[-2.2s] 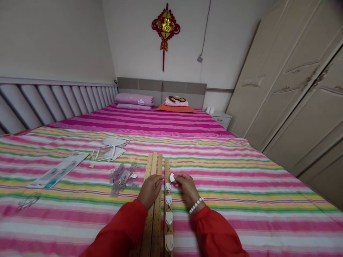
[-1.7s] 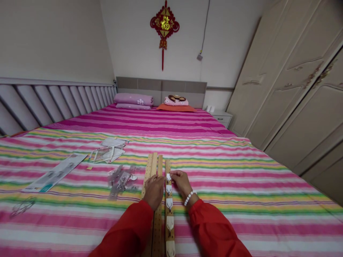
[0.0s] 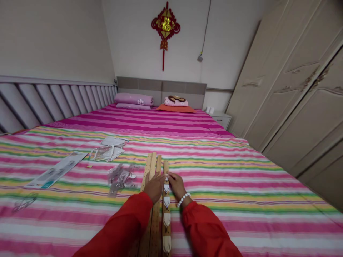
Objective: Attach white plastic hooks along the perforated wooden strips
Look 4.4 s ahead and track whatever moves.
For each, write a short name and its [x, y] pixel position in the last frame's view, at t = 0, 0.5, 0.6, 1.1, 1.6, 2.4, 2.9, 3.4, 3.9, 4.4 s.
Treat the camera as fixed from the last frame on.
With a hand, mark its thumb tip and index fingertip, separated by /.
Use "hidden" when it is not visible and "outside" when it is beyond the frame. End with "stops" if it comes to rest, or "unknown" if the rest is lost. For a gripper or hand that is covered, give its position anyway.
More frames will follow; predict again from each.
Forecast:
wooden strip with white hooks: [167, 210] [168, 210] [167, 212] [169, 221] [169, 218] [169, 218] stops
white plastic hook: [167, 178] [167, 178] [168, 180] [169, 193] stops
white plastic hook: hidden hidden hidden hidden hidden [152, 172] [164, 184] [173, 186] [170, 179] [170, 179]
left hand: [160, 184]/[169, 175] [161, 190]/[166, 176] [161, 192]/[166, 178] [151, 196]/[160, 186] [134, 176]/[134, 174] [153, 176]/[152, 175] [162, 185]/[166, 188] [171, 192]/[174, 192] [172, 181]/[170, 177] [167, 182]/[171, 178]
right hand: [168, 175]/[166, 173] [169, 176]/[170, 186] [170, 177]/[171, 188] [172, 189]/[172, 201] [174, 189]/[171, 197] [176, 188]/[173, 193] [175, 185]/[173, 188] [174, 185]/[173, 185] [171, 175]/[173, 176] [170, 176]/[171, 176]

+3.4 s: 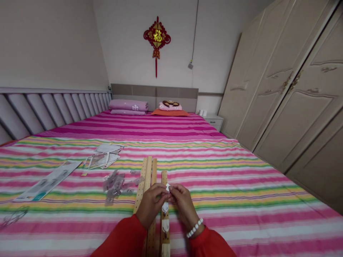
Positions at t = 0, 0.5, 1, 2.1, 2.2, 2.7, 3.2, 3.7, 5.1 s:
white plastic hook: [168, 188] [166, 181] stops
clear adhesive hook: hidden hidden hidden hidden hidden hidden hidden [137, 174] [165, 173]
left hand: [166, 193]/[169, 193] [168, 184]/[166, 179] [163, 185]/[167, 180] [162, 189]/[167, 183] [162, 189]/[168, 183] [160, 192]/[167, 183] [139, 184]/[145, 173] [137, 175]/[139, 176] [157, 177]/[161, 173]
right hand: [169, 186]/[168, 187] [166, 177]/[168, 178] [166, 179]/[166, 179] [166, 181]/[166, 180] [166, 181]/[165, 180] [166, 181]/[165, 182] [169, 176]/[169, 184] [169, 176]/[169, 184] [168, 172]/[169, 172]

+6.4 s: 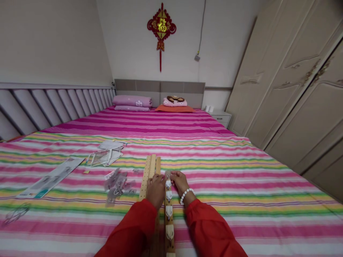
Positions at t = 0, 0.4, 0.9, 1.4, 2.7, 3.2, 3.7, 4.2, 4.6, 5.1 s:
wooden strip with white hooks: [169, 216] [169, 216] [169, 216] [169, 216] [169, 216] [171, 218] [183, 215] [198, 211] [236, 208] [242, 210]
white plastic hook: [169, 195] [169, 195] [169, 195] [169, 195] [169, 195] [168, 196] [181, 189] [193, 183] [229, 180] [232, 183]
white plastic hook: [168, 184] [168, 184] [168, 184] [168, 184] [168, 184] [167, 187] [179, 179] [190, 172] [225, 170] [228, 174]
clear adhesive hook: [168, 175] [168, 175] [168, 175] [168, 175] [167, 179] [166, 182] [178, 173] [189, 165] [223, 163] [225, 167]
left hand: [163, 184]/[169, 178] [161, 186]/[171, 180] [160, 181]/[169, 173] [162, 179]/[172, 173] [129, 213]/[134, 208] stops
right hand: [170, 176]/[171, 172] [168, 178]/[170, 172] [164, 177]/[168, 172] [164, 178]/[168, 173] [187, 229]/[187, 234] outside unknown

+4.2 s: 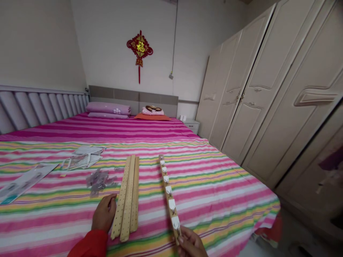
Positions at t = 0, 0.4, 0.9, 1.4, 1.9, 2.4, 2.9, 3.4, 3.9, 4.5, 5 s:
wooden strip with white hooks: [169, 192] [193, 183] stops
perforated wooden strip: [136, 189] [136, 189] [136, 189] [136, 189] [134, 191] [150, 193] stops
white plastic hook: [165, 170] [188, 165] [191, 167] stops
white plastic hook: [162, 163] [186, 159] [189, 162] stops
clear adhesive hook: [161, 157] [184, 155] [187, 158] stops
clear adhesive hook: hidden hidden hidden hidden hidden hidden hidden [111, 181] [111, 200] [142, 225] [151, 232]
left hand: [114, 199]/[116, 196] [114, 200]/[116, 196] [113, 200]/[116, 197] [113, 200]/[116, 198] [113, 200]/[116, 198] [113, 201]/[117, 198] [112, 198]/[114, 196] [112, 186]/[117, 184] [111, 199]/[111, 195] [142, 222]/[140, 219] [151, 235]/[147, 232]
right hand: [179, 237]/[174, 229] [202, 212]/[199, 208] [205, 215]/[202, 210] unknown

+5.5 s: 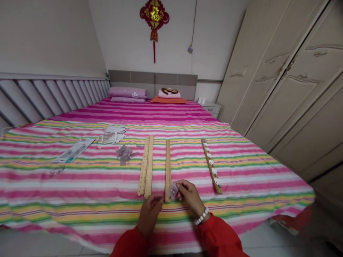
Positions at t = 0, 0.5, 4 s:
left hand: [167, 199]/[164, 198] [166, 194]/[165, 198] [171, 184]/[169, 193]
right hand: [175, 183]/[174, 185] [170, 180]/[169, 183] [174, 191]/[174, 199]

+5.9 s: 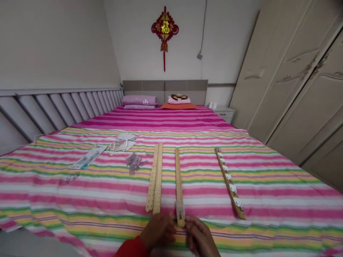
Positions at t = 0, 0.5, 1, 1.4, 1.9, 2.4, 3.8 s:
clear adhesive hook: hidden hidden [139, 159] [156, 180] [185, 210] [187, 209] [180, 194]
left hand: [175, 209]/[173, 225] [142, 164]/[146, 161] [142, 162]/[143, 162] [155, 180]/[155, 180] [181, 211]/[189, 212] [183, 214]/[184, 211] [175, 196]/[178, 191]
right hand: [187, 221]/[184, 220] [193, 217]/[193, 215] unknown

